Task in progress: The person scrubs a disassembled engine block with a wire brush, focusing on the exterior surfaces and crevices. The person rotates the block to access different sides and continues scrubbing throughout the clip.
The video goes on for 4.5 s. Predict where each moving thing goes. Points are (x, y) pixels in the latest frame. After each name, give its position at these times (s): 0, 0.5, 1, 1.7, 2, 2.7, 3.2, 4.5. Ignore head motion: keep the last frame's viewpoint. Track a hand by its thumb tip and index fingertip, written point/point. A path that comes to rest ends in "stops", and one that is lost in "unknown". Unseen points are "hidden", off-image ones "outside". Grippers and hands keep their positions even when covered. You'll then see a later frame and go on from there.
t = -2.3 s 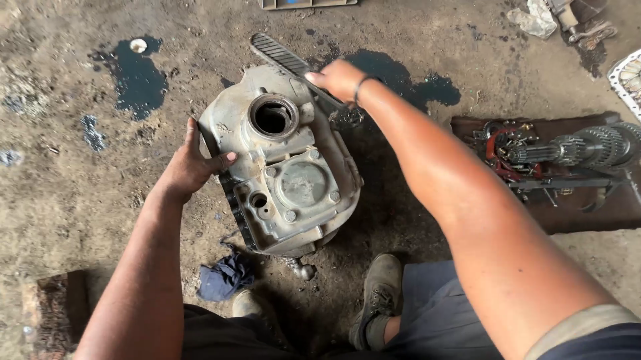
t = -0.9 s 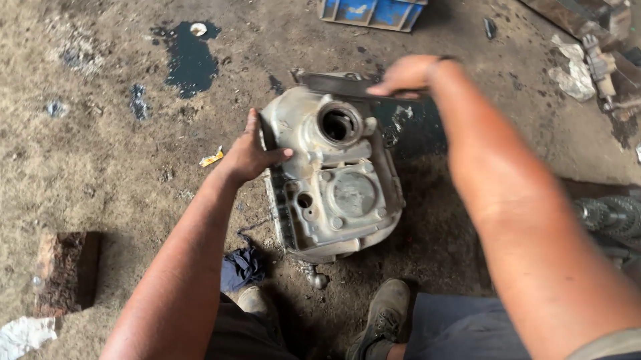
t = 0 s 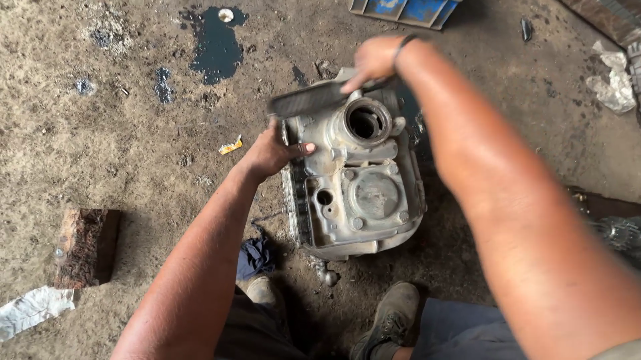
black wire brush: (333, 94) (316, 91) (299, 96) (308, 71) (275, 89) (289, 121) (277, 137) (276, 132)
left hand: (315, 150)/(281, 106) (315, 148)/(277, 107) (316, 147)/(278, 110) (313, 131)/(289, 107) (289, 96)/(294, 107) (273, 155)/(279, 111) (258, 157)/(269, 120) (266, 144)/(279, 117)
right hand: (359, 91)/(382, 74) (344, 91)/(372, 78) (320, 93)/(351, 78) (316, 69)/(336, 61) (294, 138)/(300, 125) (365, 96)/(366, 91) (364, 97)/(366, 94) (370, 89)/(369, 89)

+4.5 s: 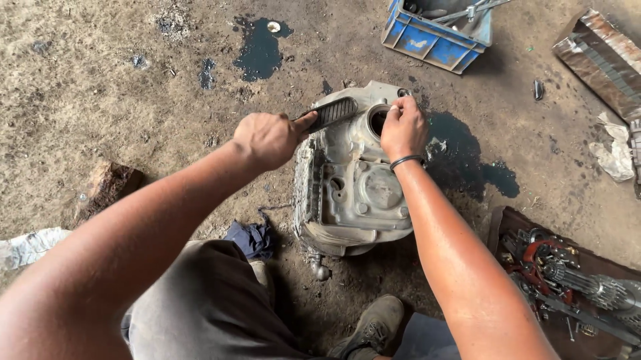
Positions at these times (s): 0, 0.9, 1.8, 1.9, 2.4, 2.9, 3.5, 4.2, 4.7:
black wire brush: (309, 122) (343, 100) (328, 142) (325, 164) (321, 149) (335, 122) (340, 112) (318, 115) (358, 98)
left hand: (298, 129)/(314, 110) (329, 109)/(350, 96) (316, 173)/(325, 127) (310, 198)/(317, 149) (301, 189)/(319, 139) (323, 158)/(341, 112) (320, 141)/(349, 102) (291, 145)/(334, 114) (337, 127)/(366, 91)

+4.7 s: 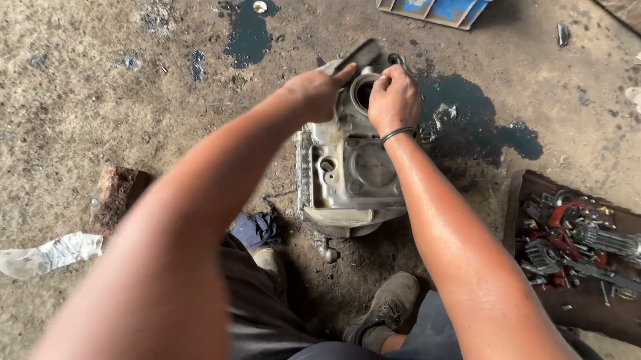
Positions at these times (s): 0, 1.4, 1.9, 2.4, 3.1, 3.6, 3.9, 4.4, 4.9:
black wire brush: (340, 73) (300, 107) (329, 92) (288, 130) (291, 130) (297, 152) (306, 86) (300, 87) (295, 91)
left hand: (322, 108)/(349, 64) (288, 151)/(318, 99) (320, 129)/(328, 80) (274, 176)/(283, 119) (275, 173)/(294, 115) (278, 192)/(296, 137) (304, 124)/(309, 70) (292, 124)/(306, 73) (276, 131)/(300, 83)

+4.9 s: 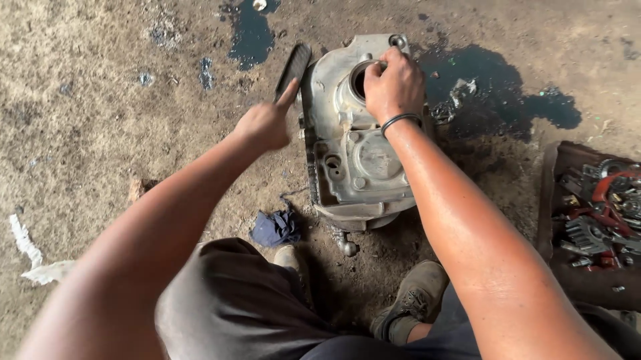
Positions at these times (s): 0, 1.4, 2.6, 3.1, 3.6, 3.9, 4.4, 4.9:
black wire brush: (286, 90) (324, 115) (320, 212) (315, 225) (430, 138) (424, 163) (419, 241) (414, 221)
left hand: (272, 132)/(291, 81) (332, 164)/(320, 102) (320, 267)/(319, 199) (317, 288)/(307, 220) (413, 210)/(401, 131) (401, 195)/(402, 158) (350, 125)/(348, 90) (367, 132)/(358, 96)
right hand: (379, 63)/(383, 63) (375, 62)/(381, 61) (379, 68)/(379, 70) (377, 72)/(385, 71) (419, 175)/(407, 159) (431, 197)/(418, 183) (433, 241)/(435, 233) (422, 220)/(443, 220)

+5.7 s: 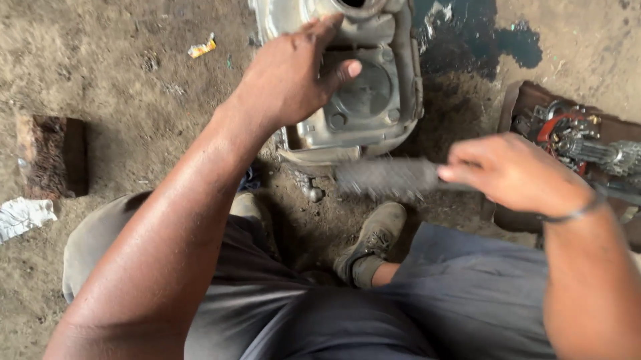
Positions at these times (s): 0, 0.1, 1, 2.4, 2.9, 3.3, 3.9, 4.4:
black wire brush: (426, 177) (400, 166) (409, 167) (405, 175) (414, 156) (401, 156) (390, 156) (344, 162)
right hand: (431, 173)/(451, 178) (414, 167)/(428, 175) (418, 164)/(438, 174) (417, 173)/(437, 168) (428, 158)/(446, 148) (411, 161)/(424, 154) (405, 163)/(424, 161) (376, 167)/(396, 165)

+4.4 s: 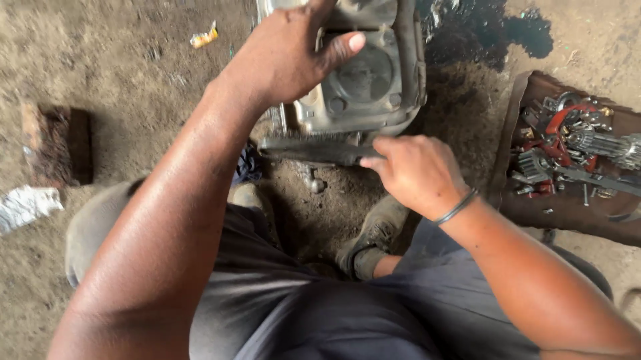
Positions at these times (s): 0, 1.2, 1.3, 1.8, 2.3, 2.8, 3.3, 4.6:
black wire brush: (348, 155) (356, 166) (400, 155) (431, 148) (396, 153) (372, 152) (435, 150) (373, 155)
left hand: (360, 49)/(341, 5) (364, 53)/outside (364, 54)/outside (360, 50)/outside (363, 51)/outside (355, 42)/outside (360, 50)/outside (362, 49)/outside
right hand: (380, 161)/(401, 159) (392, 168)/(413, 171) (407, 164)/(426, 164) (427, 155)/(448, 153) (412, 159)/(431, 154) (393, 158)/(417, 161) (431, 160)/(455, 159) (399, 162)/(424, 168)

